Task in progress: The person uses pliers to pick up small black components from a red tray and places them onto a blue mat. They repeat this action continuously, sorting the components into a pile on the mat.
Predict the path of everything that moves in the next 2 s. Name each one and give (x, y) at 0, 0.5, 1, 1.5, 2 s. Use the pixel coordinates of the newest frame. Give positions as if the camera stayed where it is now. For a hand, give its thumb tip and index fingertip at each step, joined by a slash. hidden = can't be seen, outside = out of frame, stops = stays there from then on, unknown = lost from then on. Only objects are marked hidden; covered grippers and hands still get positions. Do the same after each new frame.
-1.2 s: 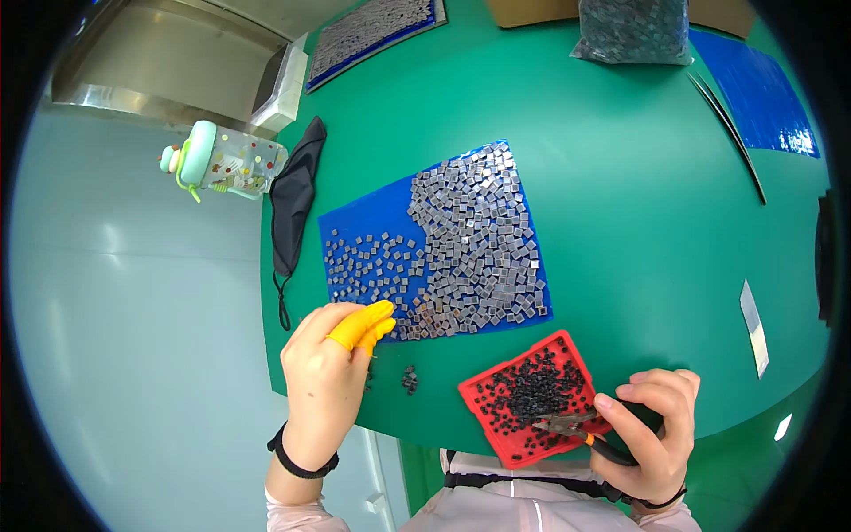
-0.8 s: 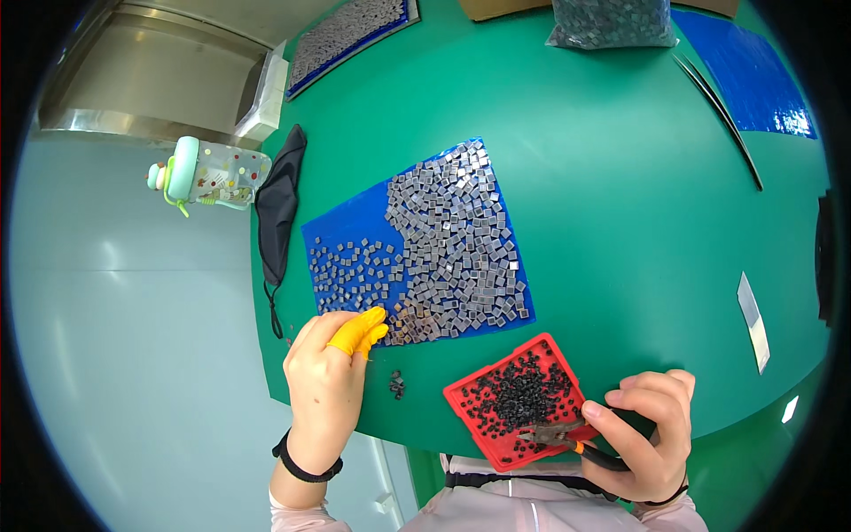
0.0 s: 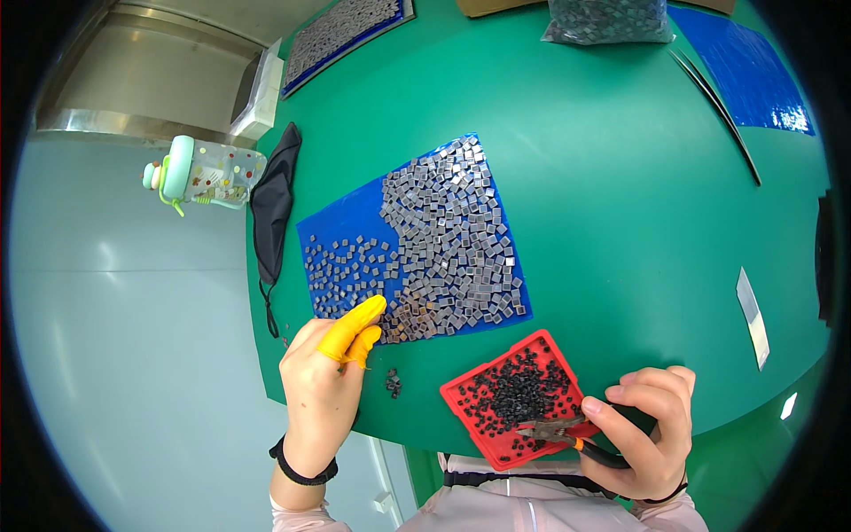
pliers with orange and black handles: (573, 433) (574, 433) (573, 429) (565, 442) (568, 452)
left hand: (366, 339)/(372, 304) (353, 378)/(361, 354) (368, 383)/(366, 367) (500, 453)/(492, 418) (499, 453)/(481, 412)

